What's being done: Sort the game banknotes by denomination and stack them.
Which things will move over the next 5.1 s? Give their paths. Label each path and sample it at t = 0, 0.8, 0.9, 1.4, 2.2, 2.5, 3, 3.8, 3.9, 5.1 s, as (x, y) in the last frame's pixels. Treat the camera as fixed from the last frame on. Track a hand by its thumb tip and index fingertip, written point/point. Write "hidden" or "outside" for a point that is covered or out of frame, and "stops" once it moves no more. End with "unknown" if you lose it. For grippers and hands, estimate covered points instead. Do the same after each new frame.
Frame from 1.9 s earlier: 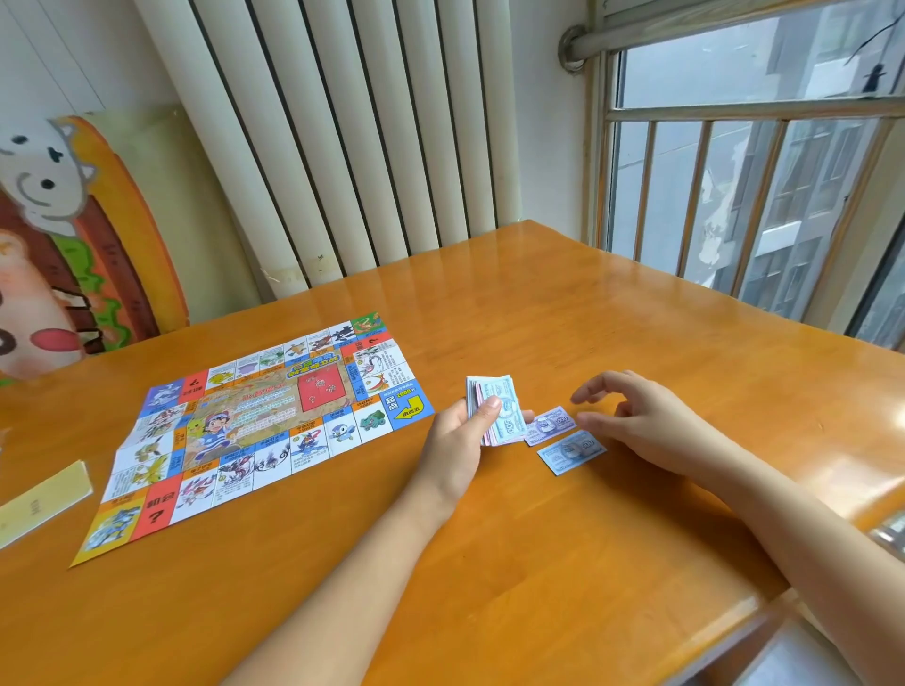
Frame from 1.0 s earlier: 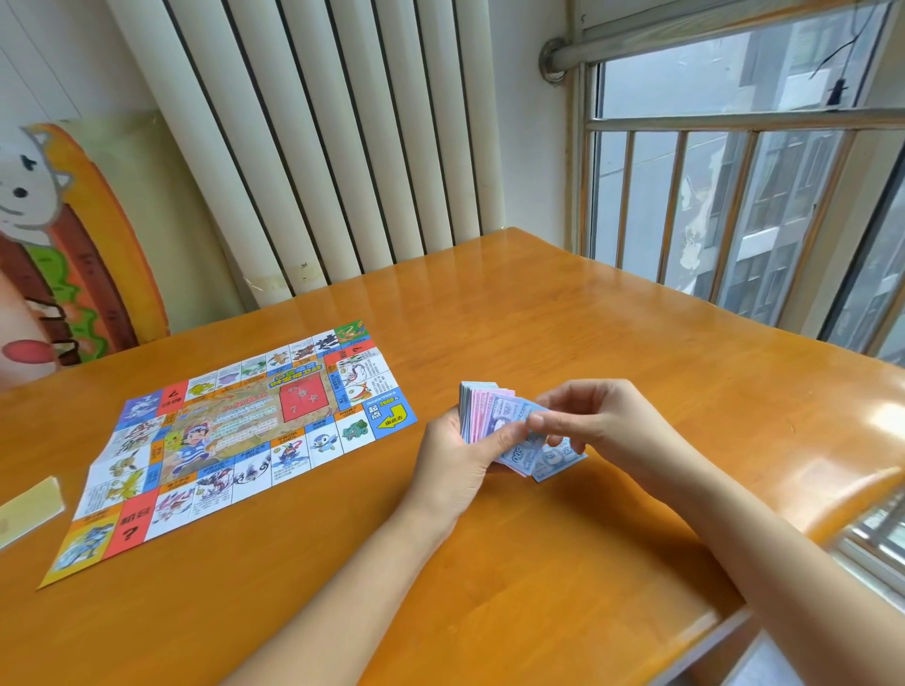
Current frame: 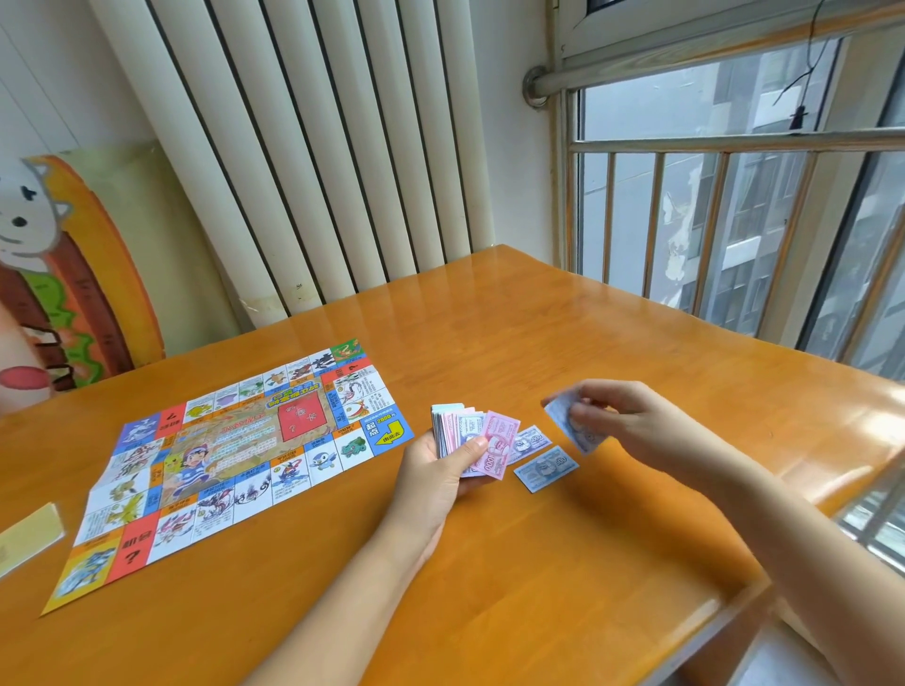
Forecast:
mixed stack of game banknotes: (468, 438) (458, 441) (460, 441) (486, 451) (449, 440) (453, 445) (455, 440) (440, 435) stops
blue game banknote: (575, 419) (545, 469) (545, 472) (589, 527) stops
pink game banknote: (495, 444) (481, 445) (483, 446) (520, 459) (559, 459) (552, 485) stops
purple game banknote: hidden hidden hidden hidden (458, 443) (471, 445) (490, 445) (529, 402) (526, 416) (522, 441)
left hand: (486, 439)/(489, 424) (474, 439)/(477, 425) (474, 439)/(478, 426) (507, 453)/(511, 436) (454, 439)/(474, 427) (468, 447)/(482, 427) (487, 444)/(486, 424) (455, 432)/(454, 424) (449, 432)/(448, 425) (454, 431)/(447, 422)
right hand: (566, 412)/(548, 411) (527, 465)/(521, 458) (529, 470)/(523, 462) (553, 504)/(567, 494) (556, 444)/(544, 445) (544, 479)/(545, 472) (502, 441)/(518, 447) (529, 395)/(515, 398) (518, 417)/(506, 416) (514, 446)/(510, 424)

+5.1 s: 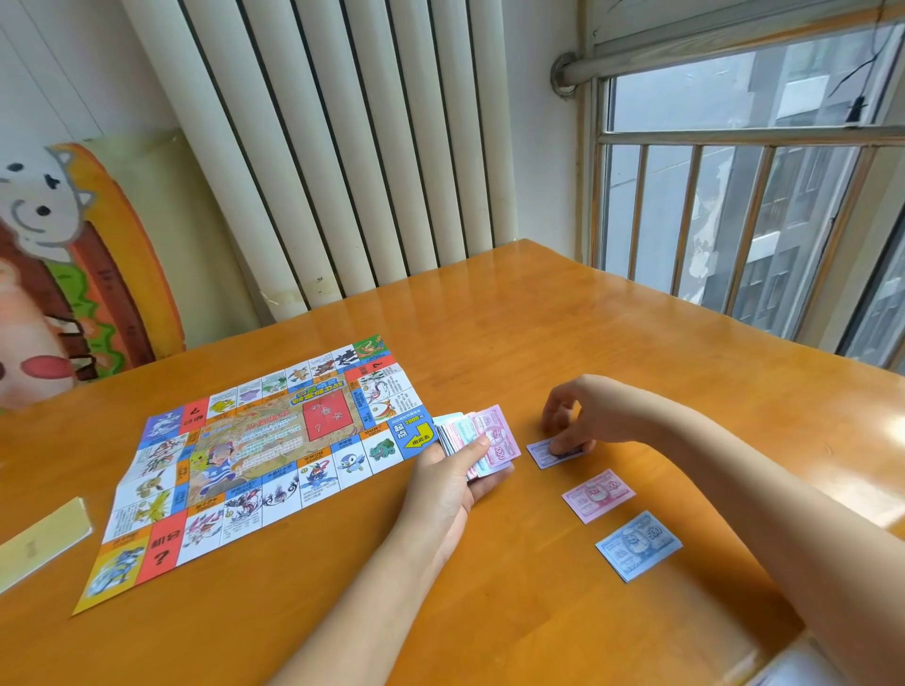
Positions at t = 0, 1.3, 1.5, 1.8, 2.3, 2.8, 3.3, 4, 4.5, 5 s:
mixed stack of game banknotes: (474, 441) (476, 453) (475, 454) (472, 452) (473, 451) (471, 450) (477, 446) (509, 466) (510, 464) (484, 451)
pink game banknote: (495, 436) (604, 432) (602, 464) (598, 493) (601, 502) stops
blue game banknote: hidden (485, 453) (484, 454) (482, 452) (480, 451) (493, 447) (522, 424) (634, 551) stops
purple game banknote: hidden hidden hidden hidden hidden hidden (494, 445) (533, 461) (541, 460) (539, 406)
left hand: (490, 438)/(483, 428) (497, 446)/(499, 442) (497, 449)/(500, 442) (494, 448)/(498, 442) (493, 445)/(495, 441) (494, 451)/(499, 435) (508, 446)/(505, 426) (539, 468)/(536, 457) (545, 468)/(543, 448) (509, 447)/(504, 431)
right hand: (550, 454)/(545, 430) (590, 422)/(576, 428) (586, 452)/(573, 454) (581, 480)/(573, 483) (585, 496)/(574, 482) (540, 429)/(556, 441) (526, 432)/(533, 439) (623, 533)/(623, 527) (570, 464)/(592, 474) (542, 405)/(548, 412)

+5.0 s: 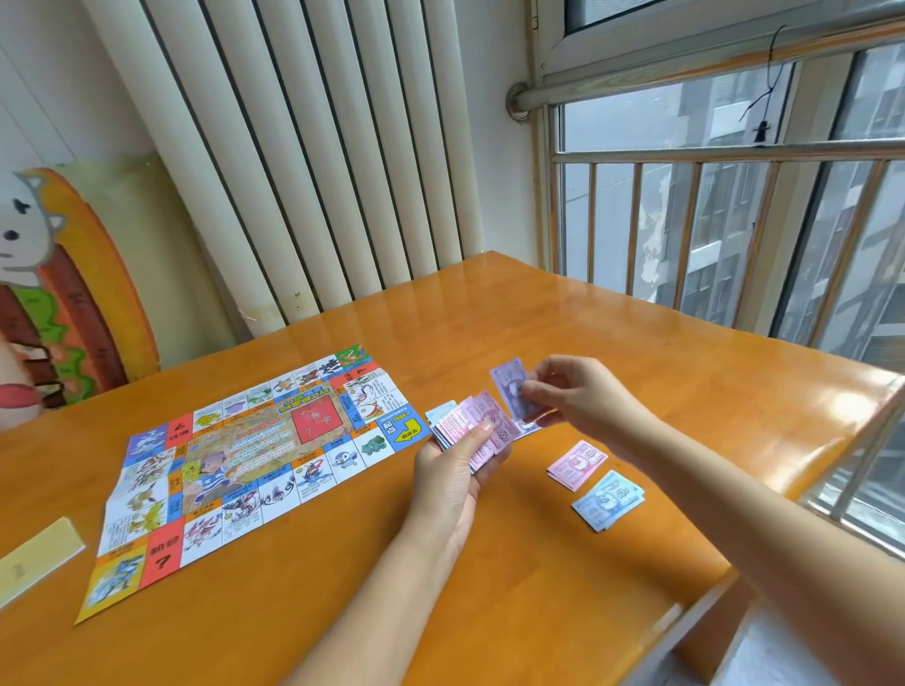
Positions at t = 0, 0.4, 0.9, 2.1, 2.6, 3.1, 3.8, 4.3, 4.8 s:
mixed stack of game banknotes: (471, 431) (457, 428) (463, 430) (467, 436) (453, 434) (464, 440) (447, 440) (448, 440) (460, 447)
purple game banknote: (516, 389) (531, 404) (528, 424) hidden hidden hidden hidden hidden hidden
bunch of pink game banknotes: (482, 427) (468, 424) (476, 426) (506, 397) (489, 414) (500, 404) (485, 418) (493, 415) (501, 409)
left hand: (492, 426)/(487, 412) (475, 427)/(470, 416) (482, 427)/(476, 416) (489, 428)/(486, 415) (477, 429)/(472, 411) (485, 441)/(481, 422) (477, 425)/(469, 413) (471, 418)/(463, 412) (468, 431)/(475, 425)
right hand: (519, 388)/(524, 394) (526, 398)/(522, 397) (520, 419)/(519, 404) (510, 398)/(515, 404) (494, 407)/(496, 412) (509, 395)/(514, 404) (494, 411)/(493, 417) (497, 408)/(496, 414) (504, 408)/(499, 408)

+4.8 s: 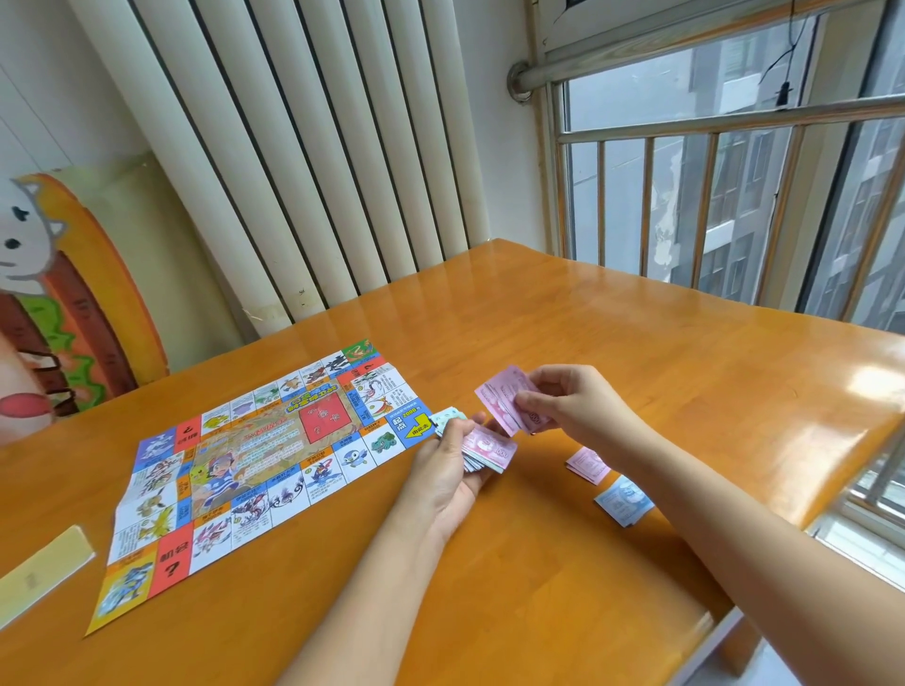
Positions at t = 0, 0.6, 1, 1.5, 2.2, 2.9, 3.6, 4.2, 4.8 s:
mixed stack of game banknotes: (474, 441) (452, 431) (480, 441) (519, 459) (532, 469) (525, 468) (510, 468) (509, 473) (498, 468)
bunch of pink game banknotes: (515, 400) (502, 418) (544, 409) (600, 441) (596, 452) (584, 455) (582, 461) (578, 466) (591, 464)
green-topped bunch of game banknotes: hidden (474, 452) (493, 454) (523, 477) (535, 487) (530, 486) (510, 473) (508, 474) (496, 468)
left hand: (481, 424)/(488, 418) (477, 409)/(470, 409) (493, 404)/(500, 423) (533, 422)/(540, 451) (553, 434)/(558, 459) (542, 434)/(547, 467) (522, 439)/(536, 463) (530, 449)/(543, 464) (506, 436)/(525, 449)
right hand: (518, 399)/(512, 400) (503, 418)/(501, 418) (547, 414)/(539, 415) (597, 442)/(576, 432) (617, 471)/(570, 436) (596, 467)/(558, 436) (582, 464)/(547, 437) (586, 478)/(549, 458) (593, 479)/(556, 461)

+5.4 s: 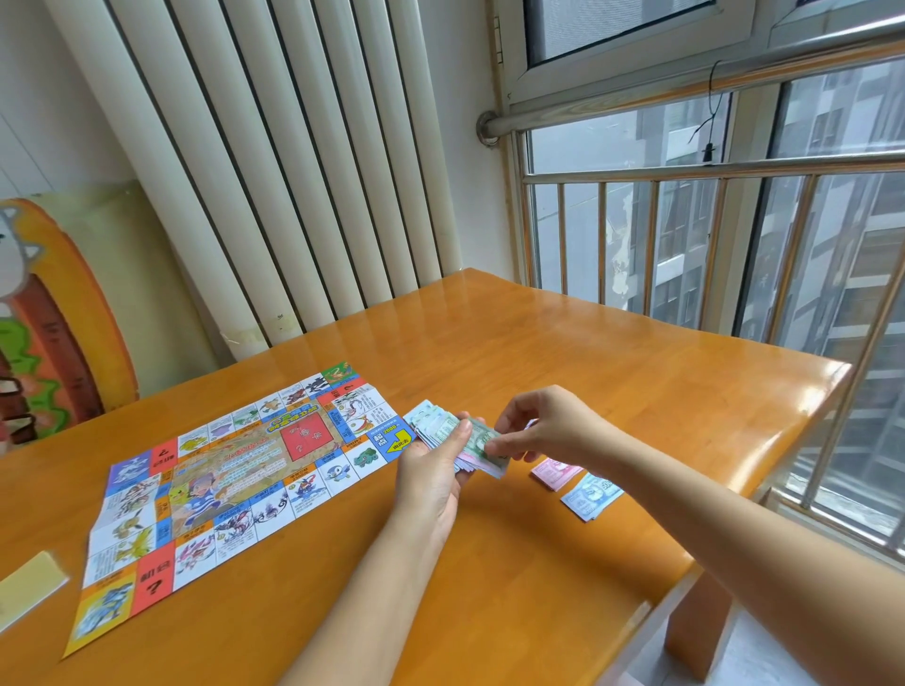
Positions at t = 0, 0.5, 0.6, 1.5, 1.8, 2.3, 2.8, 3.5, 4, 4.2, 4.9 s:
mixed stack of game banknotes: (447, 433) (452, 427) (446, 426) (447, 435) (451, 434) (462, 440) (461, 440) (453, 439) (418, 439) (424, 440) (442, 443)
green-topped bunch of game banknotes: (482, 444) (497, 425) (496, 426) (503, 413) (504, 406) (522, 381) (509, 397) (511, 397) (485, 472) (479, 477) (544, 424)
pink game banknote: hidden hidden hidden hidden hidden hidden hidden (473, 428) (437, 426) (446, 429) (460, 431)
left hand: (472, 425)/(470, 417) (478, 429)/(480, 410) (474, 425)/(472, 412) (482, 436)/(471, 424) (476, 429)/(469, 423) (485, 436)/(484, 422) (482, 437)/(474, 426) (479, 428)/(466, 421) (442, 426)/(429, 420) (452, 429)/(440, 423) (466, 434)/(456, 429)
right hand: (481, 452)/(497, 443) (495, 427)/(509, 436) (496, 430)/(504, 437) (504, 418)/(507, 427) (506, 402)/(512, 419) (522, 378)/(520, 391) (502, 402)/(500, 421) (505, 399)/(512, 405) (486, 467)/(486, 461) (483, 466)/(481, 462) (546, 420)/(540, 417)

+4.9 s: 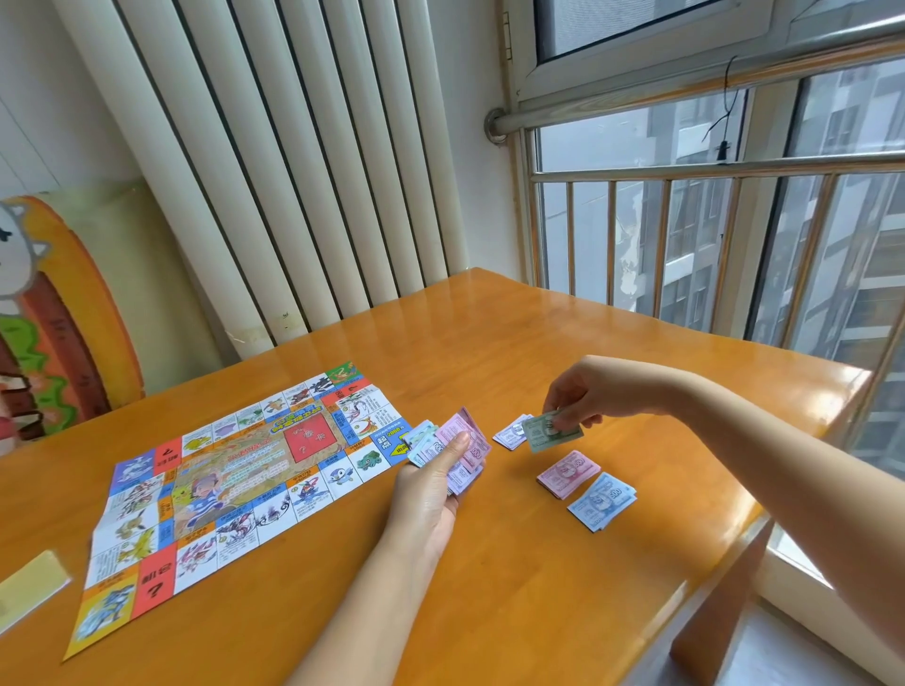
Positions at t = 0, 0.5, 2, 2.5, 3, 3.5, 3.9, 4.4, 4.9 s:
mixed stack of game banknotes: (447, 448) (452, 448) (459, 446) (458, 445) (458, 444) (459, 445) (469, 451) stops
green-topped bunch of game banknotes: (552, 430) (548, 445) (551, 430) (540, 448) stops
pink game banknote: (465, 436) (468, 437) (476, 435) (476, 436) (479, 432) (489, 415) (514, 422) (528, 409) (553, 391)
left hand: (472, 439)/(462, 434) (476, 439)/(470, 436) (482, 438)/(475, 431) (481, 438)/(474, 431) (482, 433)/(472, 422) (480, 430)/(487, 421) (499, 443)/(494, 430) (506, 443)/(493, 430) (508, 442)/(494, 429)
right hand: (554, 426)/(547, 423) (550, 442)/(542, 436) (548, 429)/(542, 425) (540, 449)/(527, 438) (491, 411)/(503, 411) (496, 418)/(500, 426) (520, 428)/(516, 432) (534, 417)/(543, 422) (560, 395)/(556, 395)

